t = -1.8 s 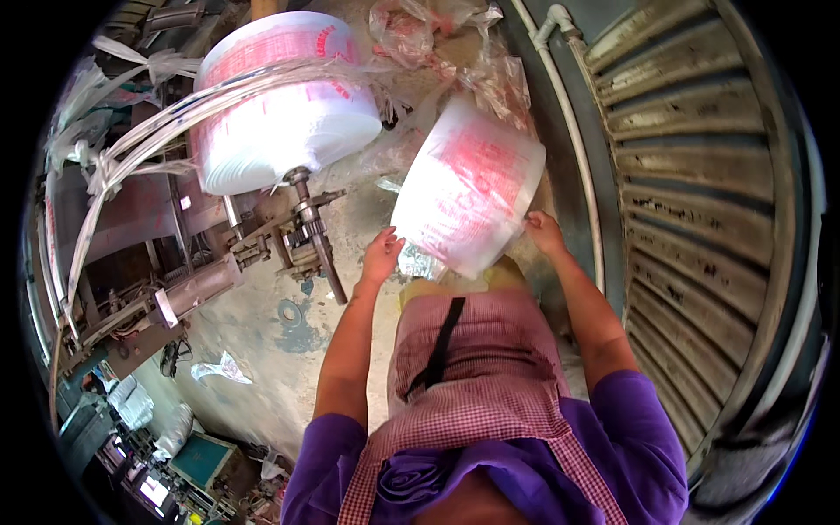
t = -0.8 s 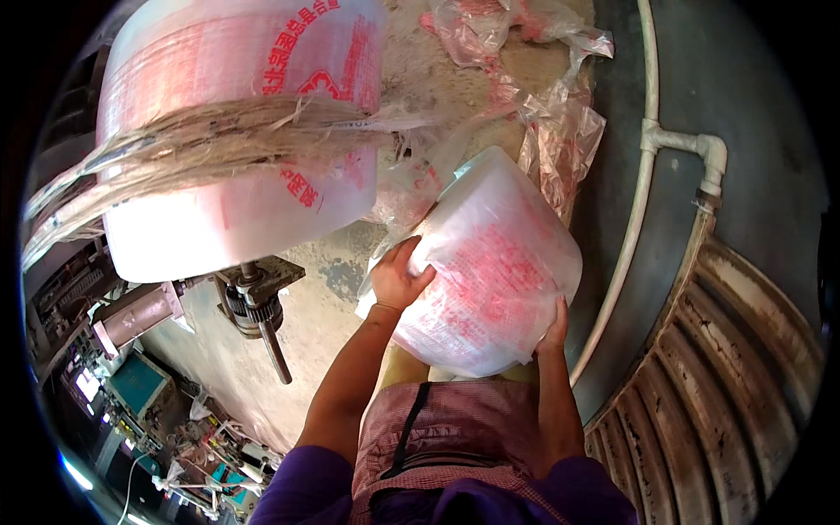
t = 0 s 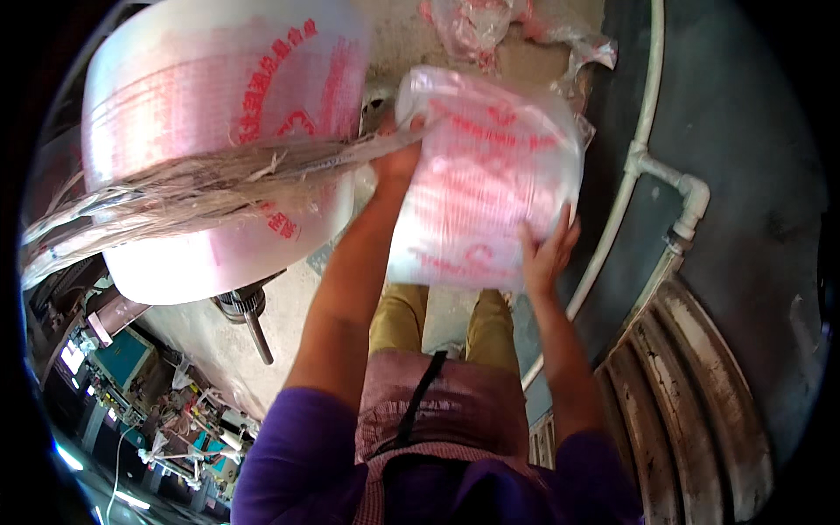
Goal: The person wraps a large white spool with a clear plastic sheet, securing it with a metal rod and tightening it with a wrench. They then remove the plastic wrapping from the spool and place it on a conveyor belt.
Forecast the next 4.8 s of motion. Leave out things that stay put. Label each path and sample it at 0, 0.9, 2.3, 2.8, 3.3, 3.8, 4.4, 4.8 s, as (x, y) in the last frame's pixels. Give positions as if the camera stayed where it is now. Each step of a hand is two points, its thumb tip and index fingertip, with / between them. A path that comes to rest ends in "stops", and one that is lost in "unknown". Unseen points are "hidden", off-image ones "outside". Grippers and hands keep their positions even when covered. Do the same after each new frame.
white plastic film roll with red print: (483, 181) (497, 75) outside outside outside outside outside outside
left hand: (423, 119)/(401, 110) (453, 116)/(400, 92) outside outside outside outside/(409, 27) outside/(387, 24) outside/(397, 31)
right hand: (522, 225)/(571, 206) (544, 79)/(587, 59) outside outside outside outside outside outside

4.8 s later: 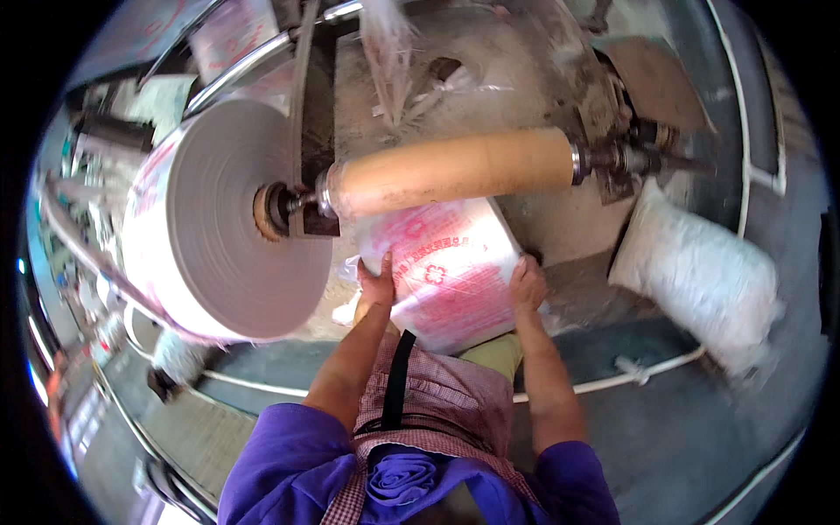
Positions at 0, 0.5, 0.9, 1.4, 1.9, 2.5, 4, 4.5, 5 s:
white plastic film roll with red print: (442, 269) (433, 267) (421, 267) (422, 271) (426, 272) (434, 272) stops
small metal wrench: hidden hidden hidden hidden hidden hidden hidden (409, 459) (400, 441)
left hand: (388, 258)/(363, 258) (393, 278)/(379, 288) (392, 262)/(379, 268) (393, 258)/(383, 263) (398, 240)/(385, 243) (488, 327)/(472, 321) outside (397, 471)/(393, 460) (404, 464)/(413, 447)
right hand: (521, 258)/(524, 253) (509, 233)/(515, 229) (511, 205)/(523, 205) (528, 217)/(536, 217) (531, 231)/(540, 230) (545, 221)/(547, 213) (568, 219)/(575, 215) (437, 456)/(409, 445) (452, 448)/(451, 437)

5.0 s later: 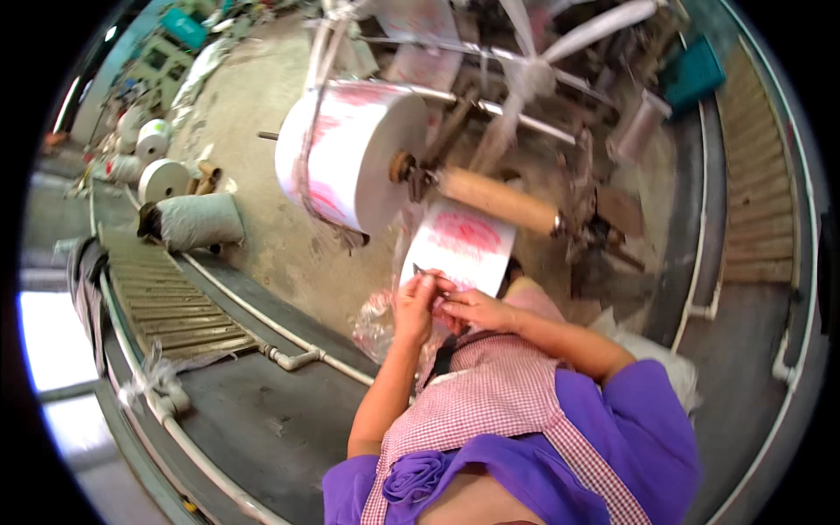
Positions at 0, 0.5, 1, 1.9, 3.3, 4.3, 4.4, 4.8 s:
brown cardboard core tube: (499, 201) (497, 207) (495, 224) (498, 220) (507, 217) (500, 212) stops
steel shaft with gear: (571, 227) (567, 226) (567, 239) (563, 231) (564, 234) (557, 217) stops
small metal wrench: (425, 274) (395, 292) (421, 180) (398, 176) (435, 189) hidden hidden hidden
left hand: (426, 279)/(437, 273) (390, 296)/(396, 293) (423, 183)/(423, 185) (444, 173)/(438, 174) (432, 193)/(441, 187) (436, 195)/(437, 173) (436, 203)/(436, 178) (438, 206)/(434, 178)
right hand: (447, 305)/(441, 313) (541, 233)/(560, 217) (555, 211)/(559, 215) (551, 248)/(562, 225) (561, 249)/(569, 213) (559, 252)/(558, 223) stops

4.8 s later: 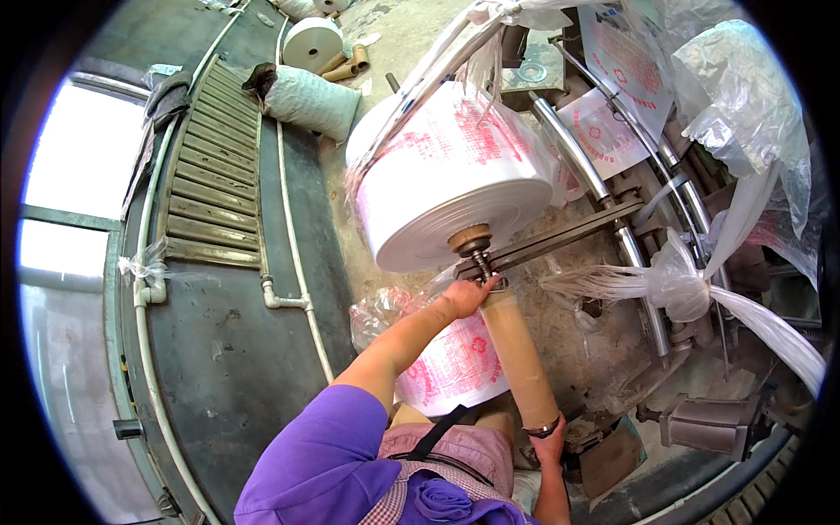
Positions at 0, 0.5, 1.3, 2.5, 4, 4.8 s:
brown cardboard core tube: (520, 361) (531, 376) (449, 383) (461, 386) (327, 289) hidden
steel shaft with gear: (543, 428) (542, 455) (474, 451) (479, 454) (460, 404) (462, 405)
metal cone collar with set screw: (495, 285) (502, 294) (344, 266) (407, 173) stops
left hand: (475, 303)/(497, 275) (485, 305)/(504, 286) (343, 268)/(350, 251) (417, 334)/(415, 325) (262, 272)/(261, 260) (335, 328)/(339, 323)
right hand: (529, 434)/(561, 412) (530, 456)/(566, 437) (469, 464)/(493, 443) (470, 469)/(495, 448) (466, 473)/(488, 461) (457, 472)/(482, 461)

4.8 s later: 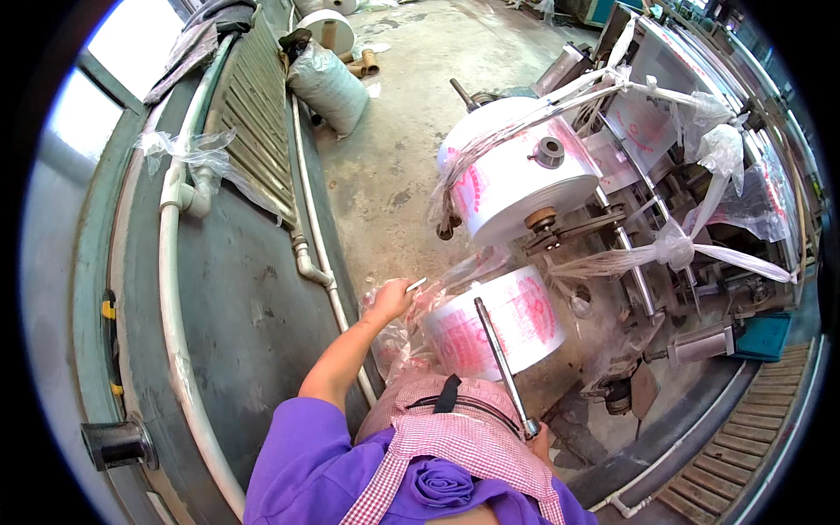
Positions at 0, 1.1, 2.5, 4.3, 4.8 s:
steel shaft with gear: (508, 374) (502, 384) (535, 438) (556, 361) (556, 361)
small metal wrench: (415, 285) (480, 356) hidden (549, 317) (581, 179)
left hand: (413, 291)/(413, 287) (468, 357)/(479, 356) (519, 412)/(521, 411) (533, 324)/(545, 315) (463, 288)/(475, 279)
right hand: (517, 438)/(536, 423) (514, 451)/(532, 430) (536, 465)/(551, 448) (539, 322)/(539, 324) (567, 188)/(581, 180)

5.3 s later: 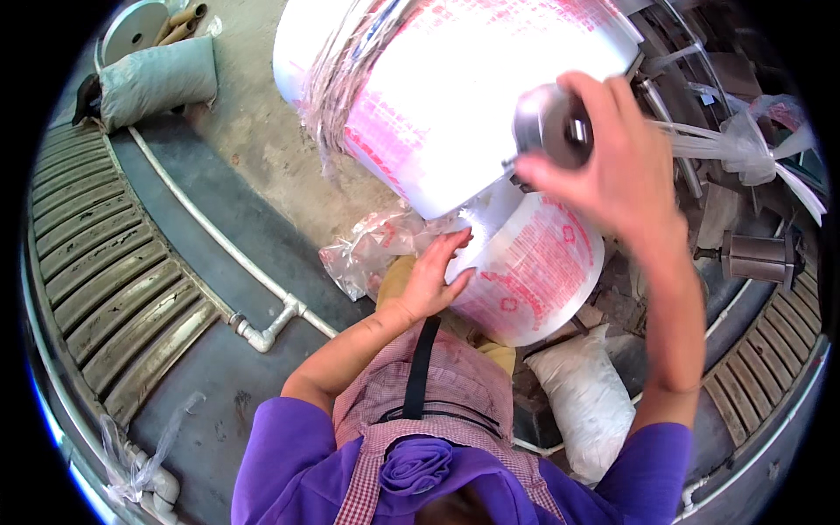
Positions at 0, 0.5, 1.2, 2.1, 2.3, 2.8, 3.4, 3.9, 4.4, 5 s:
steel shaft with gear: (595, 313) (595, 313) (549, 299) hidden hidden hidden hidden hidden hidden hidden
metal cone collar with set screw: (553, 127) (525, 310) (542, 258) (514, 261) (437, 224) (444, 201) hidden hidden (455, 207) (458, 204)
small metal wrench: (585, 264) (547, 322) hidden hidden hidden hidden hidden hidden hidden (574, 263)
left hand: (475, 280)/(473, 233) (525, 331)/(543, 279) (529, 280)/(552, 241) (515, 292)/(519, 239) (449, 236)/(433, 213) (447, 195)/(442, 189) (462, 228)/(453, 216) (442, 235)/(460, 211) (443, 222)/(468, 196) (448, 219)/(473, 189)
right hand: (544, 168)/(573, 88) (551, 324)/(549, 308) (550, 297)/(542, 296) (542, 317)/(538, 317) (543, 321)/(539, 321) (544, 323)/(540, 323) (542, 323)/(538, 323) (542, 324)/(538, 323) (547, 324)/(543, 323) (577, 274)/(573, 273)

